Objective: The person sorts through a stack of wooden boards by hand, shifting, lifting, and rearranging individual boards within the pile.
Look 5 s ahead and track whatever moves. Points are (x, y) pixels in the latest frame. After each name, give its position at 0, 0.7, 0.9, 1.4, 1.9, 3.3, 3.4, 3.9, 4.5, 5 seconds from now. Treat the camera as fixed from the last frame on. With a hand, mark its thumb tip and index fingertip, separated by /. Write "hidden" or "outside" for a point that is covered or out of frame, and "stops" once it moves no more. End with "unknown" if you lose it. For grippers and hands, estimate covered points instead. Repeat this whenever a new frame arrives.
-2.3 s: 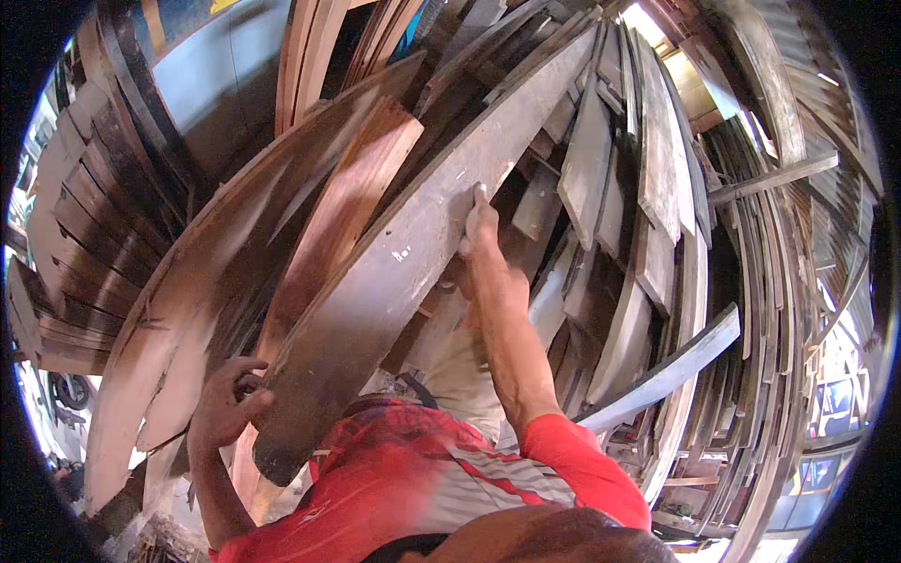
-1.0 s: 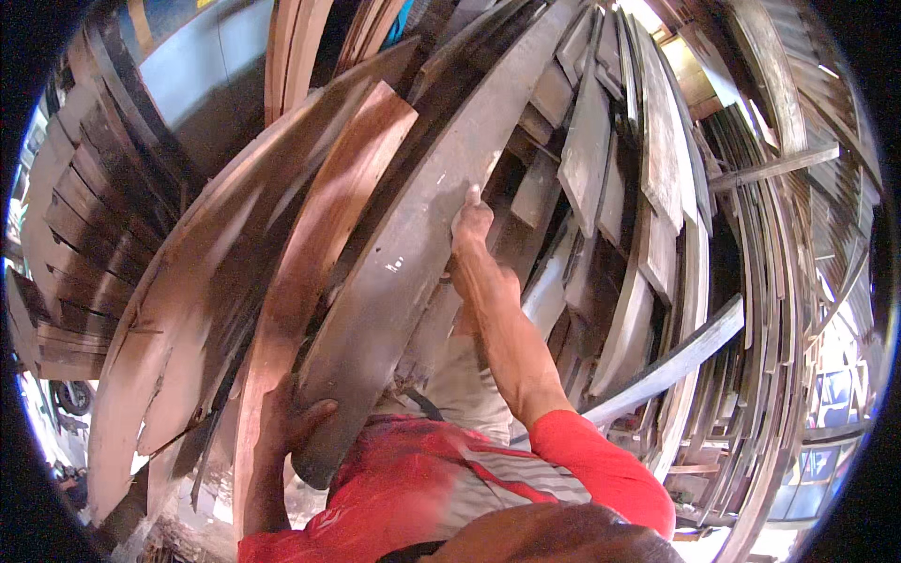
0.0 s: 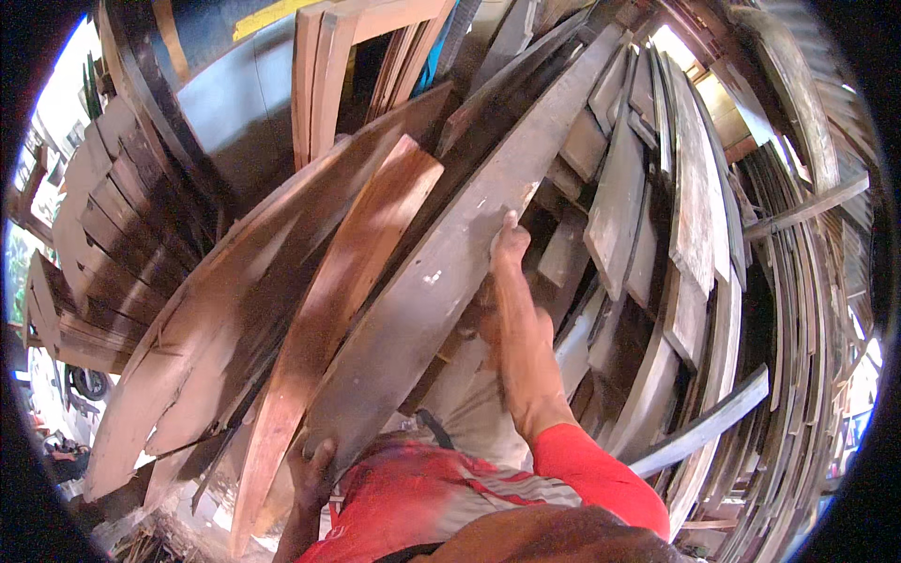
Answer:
long dark brown plank: (450, 253) (506, 108) (487, 122) (482, 162) (470, 173) (463, 173) (467, 170) (475, 166) (464, 169) (467, 166)
left hand: (332, 442)/(323, 428) (450, 134)/(437, 142) (434, 151)/(427, 153) (434, 208)/(425, 207) (423, 234)/(416, 234) (414, 233)/(403, 233) (418, 226)/(405, 226) (416, 221)/(416, 224) (419, 240)/(413, 242) (418, 234)/(415, 235)
right hand: (507, 206)/(497, 220) (542, 185)/(554, 188) (523, 193)/(540, 184) (531, 216)/(543, 206) (544, 216)/(557, 204) (564, 217)/(576, 198) (567, 215)/(578, 199) (560, 211)/(570, 195) (547, 207)/(554, 190) (537, 200)/(544, 182)

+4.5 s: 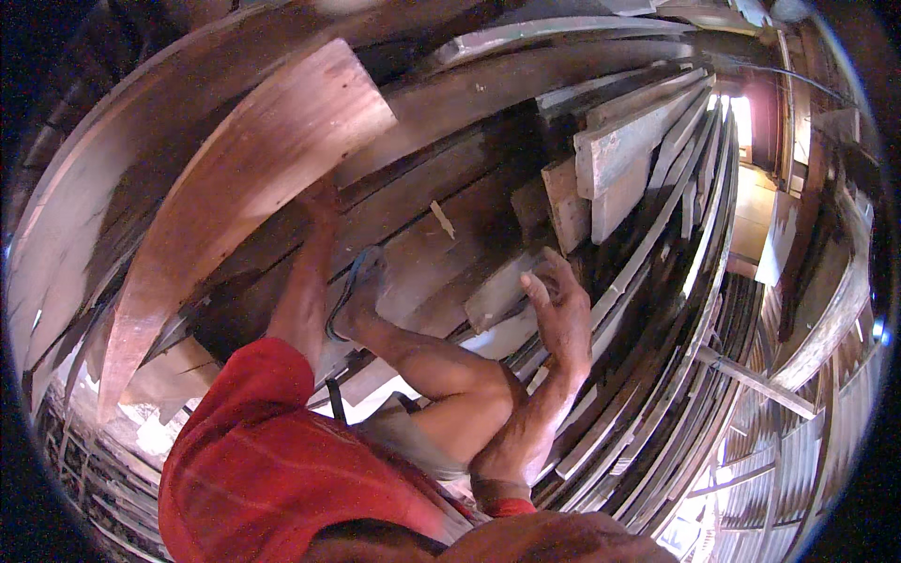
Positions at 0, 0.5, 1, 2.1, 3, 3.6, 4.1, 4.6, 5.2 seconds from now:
long dark brown plank: (443, 106) (449, 108) (456, 118) (467, 106) (471, 115) (472, 106) (491, 118) (472, 116) (491, 128)
left hand: (333, 176)/(325, 172) (330, 176)/(327, 172) (348, 177)/(349, 174) (375, 150)/(362, 151) (366, 151)/(350, 154) (370, 151)/(362, 145) (395, 160)/(391, 155) (386, 173)/(377, 166) (422, 175)/(410, 140)
right hand: (525, 278)/(549, 251) (518, 274)/(546, 242) (477, 240)/(507, 200) (473, 268)/(506, 225) (468, 292)/(499, 244) (427, 317)/(463, 272) (414, 323)/(448, 279) (399, 309)/(431, 261) (410, 306)/(433, 259)

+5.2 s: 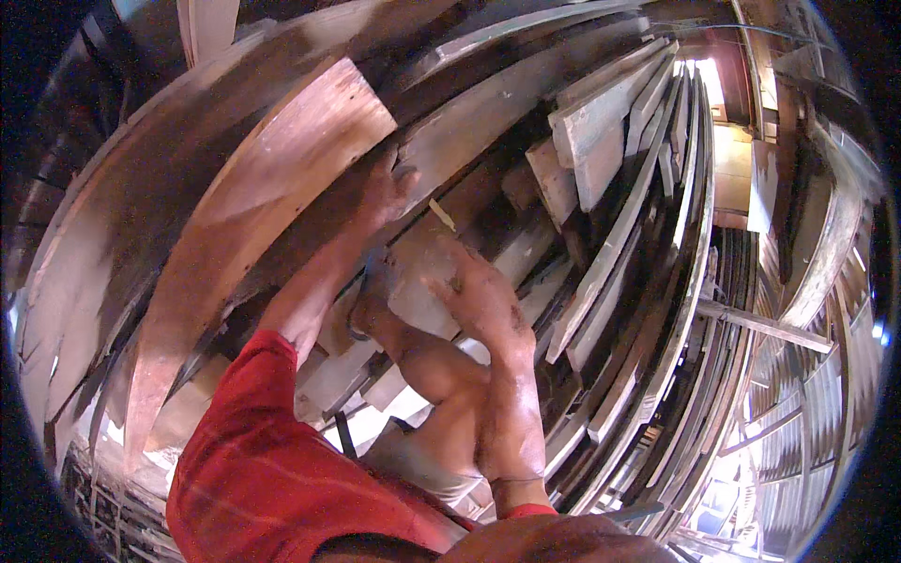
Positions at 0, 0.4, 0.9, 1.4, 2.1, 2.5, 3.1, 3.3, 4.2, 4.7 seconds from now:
grey-green painted plank: (601, 110) (601, 110) (601, 110) (601, 110) (607, 113) (596, 140) (534, 222) (532, 209) (510, 286) (506, 259)
left hand: (417, 174)/(401, 145) (431, 186)/(430, 142) (412, 193)/(427, 161) (430, 199)/(435, 158) (569, 118)/(551, 121) (549, 144)/(531, 139) (297, 314)/(290, 275) (256, 295)/(251, 250) (356, 378)/(348, 360) (341, 344)/(332, 306)
right hand: (429, 284)/(442, 240) (437, 290)/(454, 249) (422, 277)/(443, 232) (425, 277)/(445, 235) (449, 271)/(469, 242) (429, 281)/(443, 262) (481, 233)/(470, 206) (471, 233)/(467, 185) (470, 267)/(460, 257) (459, 248)/(455, 231)

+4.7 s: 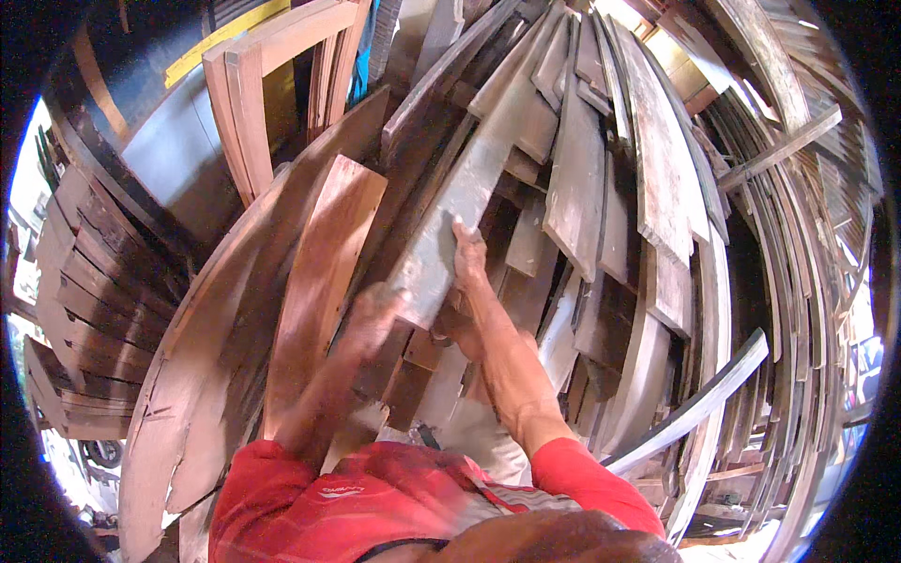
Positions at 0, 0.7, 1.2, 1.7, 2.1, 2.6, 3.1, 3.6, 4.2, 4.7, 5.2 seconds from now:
long dark brown plank: (439, 169) (439, 169) hidden hidden hidden hidden hidden (460, 148) (429, 188) (445, 162) (425, 160)
grey-green painted plank: (462, 197) (468, 202) (453, 209) (430, 192) (460, 192) (470, 145) (503, 99) (447, 124) (447, 124) (447, 124) hidden
left hand: (404, 298)/(395, 288) (407, 306)/(403, 307) (400, 295)/(390, 290) (355, 272)/(352, 265) (413, 304)/(412, 296) (448, 215)/(442, 211) (480, 125)/(483, 128) (422, 201)/(447, 212) (414, 287)/(401, 280) (422, 231)/(406, 232) (400, 230)/(397, 250)
right hand: (454, 220)/(455, 219) (455, 238)/(462, 239) (448, 235)/(452, 227) (408, 230)/(424, 213) (438, 242)/(453, 230) (467, 162)/(474, 162) (489, 150)/(505, 145) (440, 211)/(455, 192) (429, 237)/(441, 215) stops

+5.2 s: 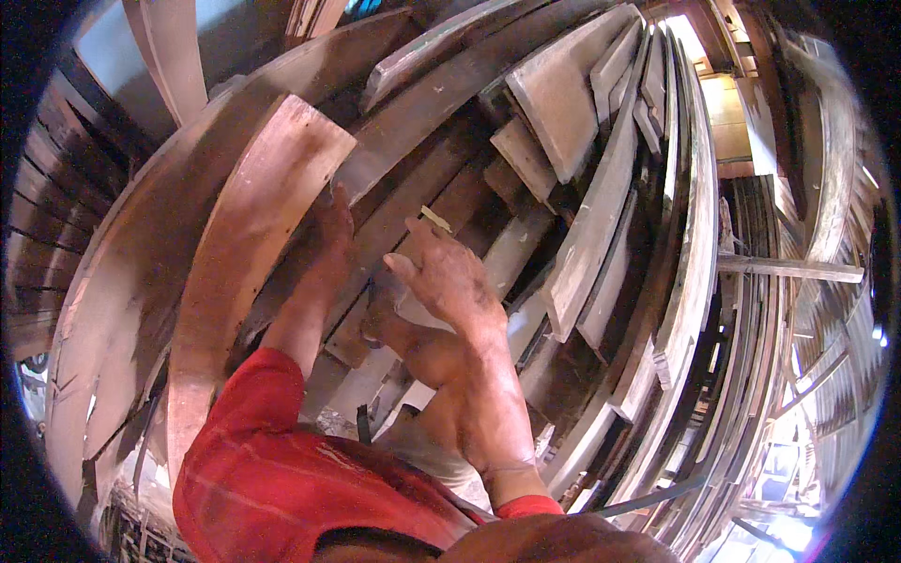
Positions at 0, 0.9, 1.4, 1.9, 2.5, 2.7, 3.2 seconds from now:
left hand: (355, 192)/(346, 211) (339, 169)/(360, 179) (346, 186)/(344, 183) (328, 396)/(334, 394) (197, 444)/(204, 442) (210, 448)/(217, 446) (241, 473)/(247, 473)
right hand: (392, 259)/(419, 220) (416, 249)/(438, 215) (425, 254)/(449, 219) (371, 286)/(397, 245) (637, 311)/(687, 306) (618, 303)/(675, 291) (623, 315)/(660, 284)

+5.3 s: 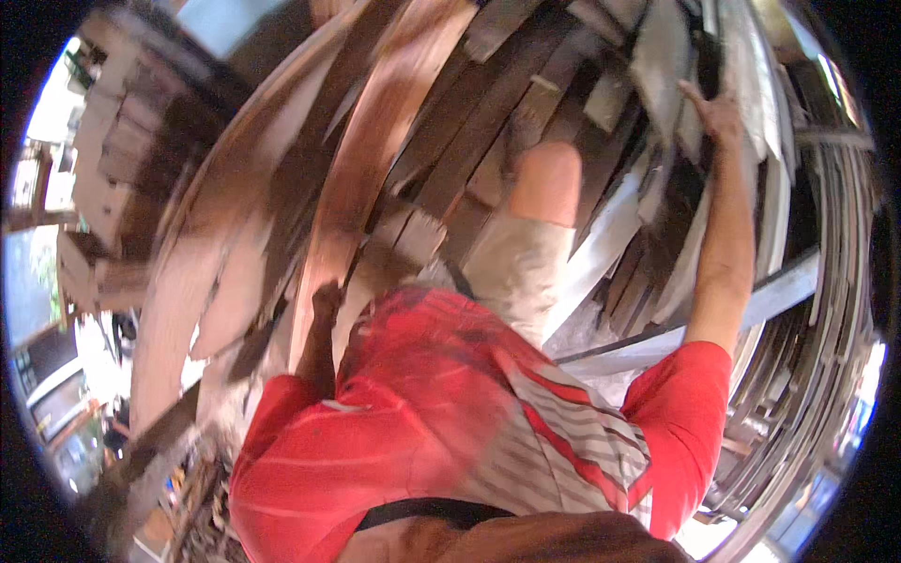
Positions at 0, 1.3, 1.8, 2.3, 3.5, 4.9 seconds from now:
wide pale weathered plank: (743, 77) (743, 77) (743, 77) (742, 37) (691, 30) (581, 98)
left hand: (336, 285)/(341, 290) (347, 289)/(351, 297) (345, 285)/(347, 291) (339, 282)/(343, 292) (461, 118)/(463, 121) (437, 218)/(432, 208)

